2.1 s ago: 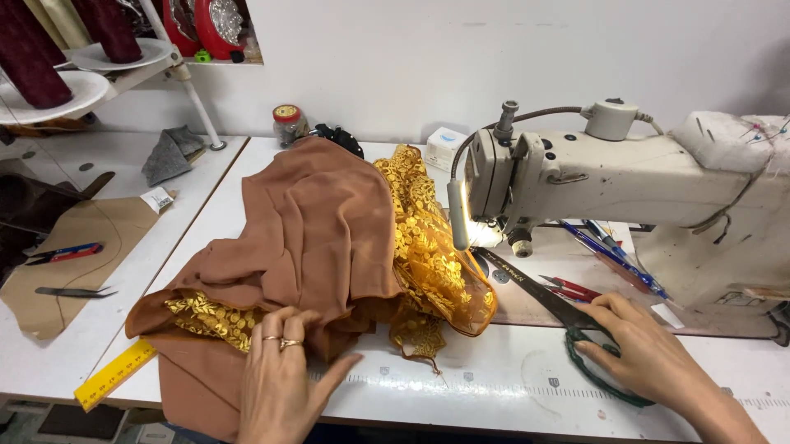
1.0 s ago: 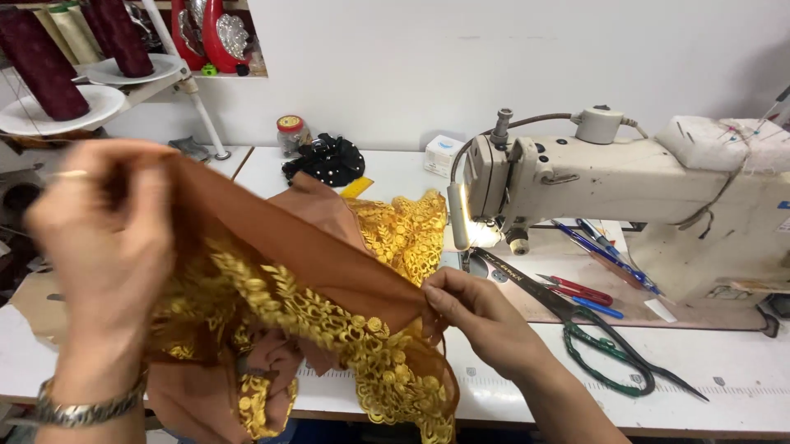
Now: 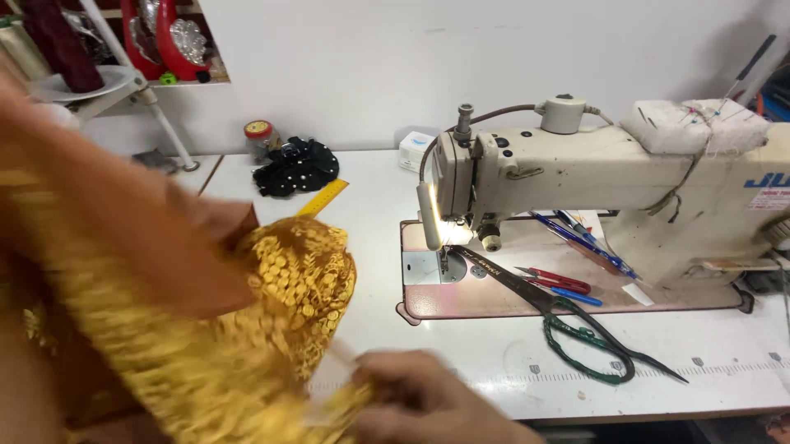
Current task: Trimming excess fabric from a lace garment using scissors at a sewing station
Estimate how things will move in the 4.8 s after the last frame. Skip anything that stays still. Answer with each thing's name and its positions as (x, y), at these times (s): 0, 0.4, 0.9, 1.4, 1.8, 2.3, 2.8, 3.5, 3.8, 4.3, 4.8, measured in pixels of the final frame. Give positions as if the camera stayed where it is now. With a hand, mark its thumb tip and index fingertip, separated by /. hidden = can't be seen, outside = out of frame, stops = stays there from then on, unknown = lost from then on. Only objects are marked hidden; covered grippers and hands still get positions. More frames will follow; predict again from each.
brown garment with gold lace: (173, 308) (301, 312) (309, 313) (309, 316) (328, 329) (305, 287) (296, 291) (291, 296) (311, 294) (332, 299) (341, 310)
right hand: (350, 422)/(344, 414) (482, 362)/(477, 342) (385, 416)/(374, 375) (419, 432)/(394, 396) (476, 426)/(438, 408) (471, 443)/(441, 413) (476, 437)/(444, 419) (467, 436)/(443, 413) (478, 439)/(451, 420) (526, 433)/(509, 396) (590, 342)/(565, 297)

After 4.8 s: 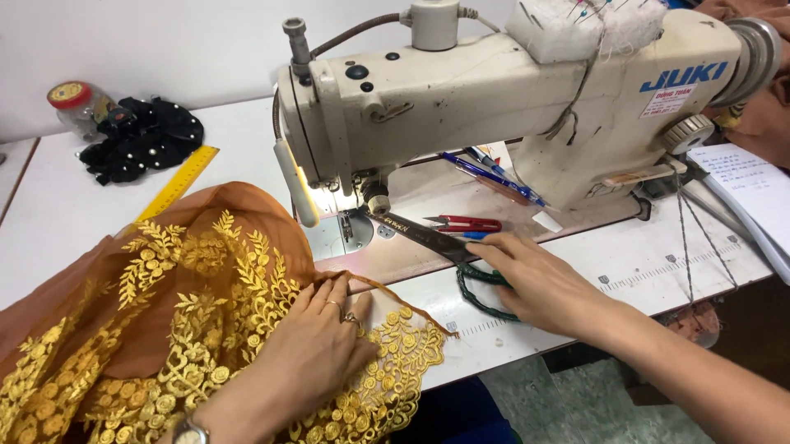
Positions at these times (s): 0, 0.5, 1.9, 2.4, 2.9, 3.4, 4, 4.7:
brown garment with gold lace: (210, 321) (214, 320) (228, 310) stops
large green-handled scissors: (459, 252) (467, 248) (543, 388) (543, 410) (541, 397) (542, 395) (539, 388) (545, 381)
left hand: (384, 343)/(369, 290) (394, 347)/(364, 301) (407, 342)/(374, 292) stops
right hand: (500, 287)/(471, 245) (492, 283)/(483, 253) (703, 433)/(687, 390) (566, 441)/(570, 403) (562, 433)/(570, 396) (562, 440)/(572, 391) (562, 428)/(555, 427) (561, 414)/(568, 379)

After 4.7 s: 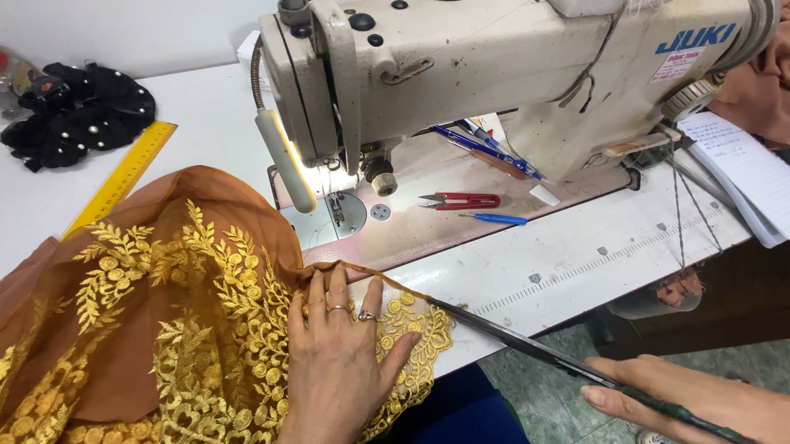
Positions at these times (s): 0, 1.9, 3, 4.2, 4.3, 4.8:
brown garment with gold lace: (212, 314) (194, 319) stops
large green-handled scissors: (558, 360) (508, 340) (484, 325) (473, 319) stops
left hand: (418, 330)/(376, 277) (418, 331)/(346, 271) (417, 333)/(340, 272) (415, 332)/(339, 276) stops
right hand: (578, 393)/(575, 354) (585, 307)/(525, 350) (483, 357)/(511, 369) (467, 351)/(499, 353) stops

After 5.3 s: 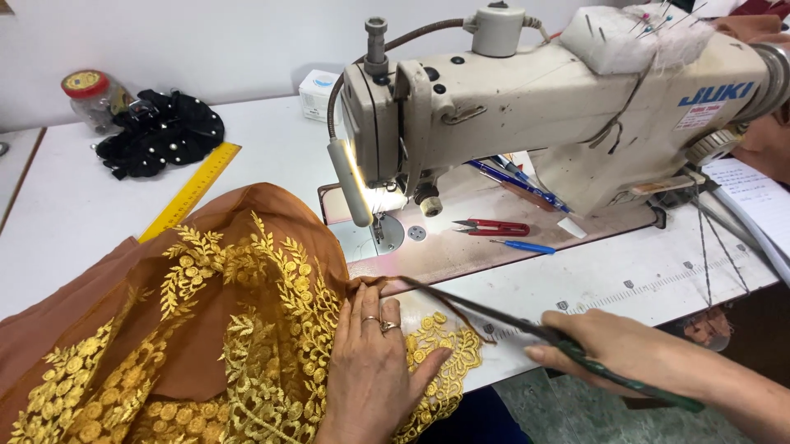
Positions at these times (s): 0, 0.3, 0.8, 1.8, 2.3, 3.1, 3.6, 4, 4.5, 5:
brown garment with gold lace: (253, 321) (251, 329) (248, 365) (107, 388) (226, 393) (267, 401) (260, 377) (266, 375) (280, 391) (255, 383)
large green-handled scissors: (528, 327) (548, 301) (504, 261) (517, 265) (517, 265) (517, 265) (517, 265) (517, 265) (518, 259) (599, 311)
left hand: (451, 346)/(394, 288) (456, 361)/(409, 315) (283, 310)/(271, 282) outside (17, 352)/(10, 362) (403, 331)/(416, 330) (442, 332)/(381, 323) (442, 310)/(445, 312) (441, 341)/(456, 347) (444, 336)/(421, 327)
right hand: (526, 355)/(559, 359) (541, 330)/(576, 325) (516, 298)/(512, 254) (427, 272)/(429, 268) (472, 300)/(463, 299) (495, 348)/(493, 351) (499, 366)/(497, 356) (567, 293)/(569, 293) (570, 310)/(525, 254) (630, 350)/(593, 298)

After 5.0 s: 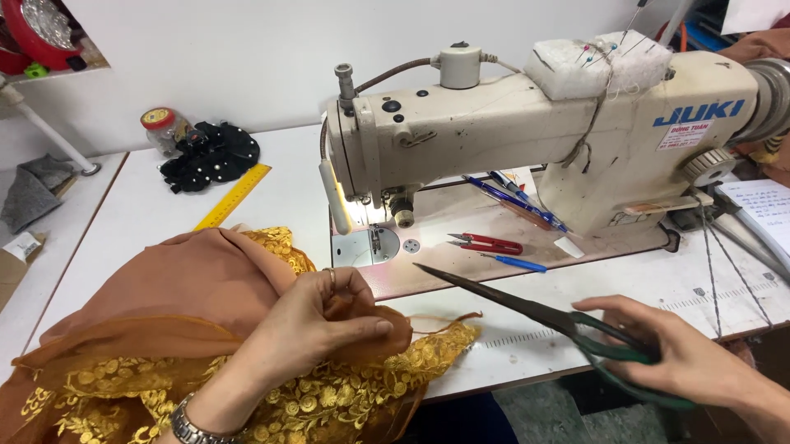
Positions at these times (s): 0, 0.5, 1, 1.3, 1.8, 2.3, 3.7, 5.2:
brown garment with gold lace: (222, 343) (222, 343) (220, 344) (222, 343) (224, 341) (223, 342) (224, 348) (205, 358)
large green-handled scissors: (562, 322) (576, 338) (571, 350) (571, 349) (570, 362) (561, 358) (540, 348) (495, 332)
left hand: (389, 326)/(371, 316) (362, 327)/(366, 325) (349, 324)/(356, 318) (342, 327)/(354, 320) (342, 327)/(351, 324) (356, 316)/(349, 324) (360, 314)/(368, 308) (362, 323)/(381, 307)
right hand: (604, 367)/(570, 313) (584, 372)/(585, 363) (595, 393)/(603, 374) (595, 394)/(603, 371) (594, 406)/(599, 380) (586, 402)/(597, 380) (554, 387)/(562, 367) (504, 377)/(509, 327)

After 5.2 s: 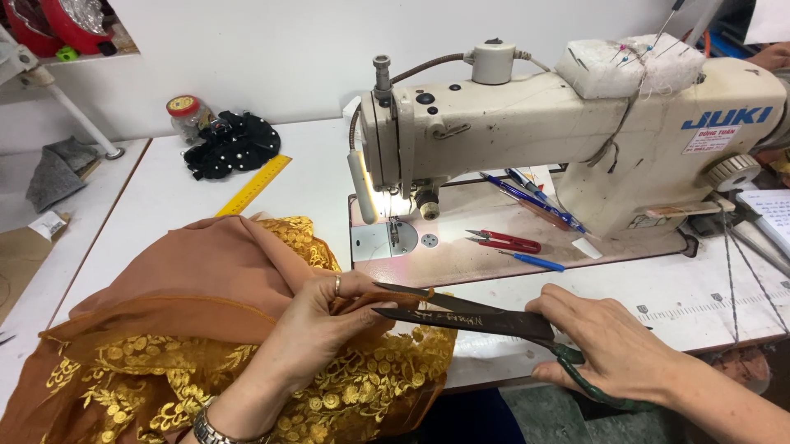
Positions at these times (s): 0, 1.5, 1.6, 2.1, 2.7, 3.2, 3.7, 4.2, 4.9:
brown garment with gold lace: (241, 335) (225, 340) (224, 341) (224, 340) (225, 343) stops
large green-handled scissors: (521, 324) (531, 336) (531, 336) (534, 337) (519, 337) (521, 335) (522, 336) (506, 342) (515, 333)
left hand: (392, 309)/(410, 295) (380, 299)/(382, 297) (381, 298)/(384, 297) (384, 301)/(389, 298) (394, 312)/(391, 287) (391, 319)/(389, 286) (395, 323)/(390, 288) (405, 332)/(399, 289) (325, 291)/(351, 283)
right hand: (527, 370)/(531, 323) (556, 375)/(568, 363) (557, 376)/(568, 363) (551, 373)/(567, 364) (542, 373)/(544, 366) (538, 370)/(548, 362) (538, 371)/(553, 361) (536, 382)/(543, 368) (544, 373)/(547, 364)

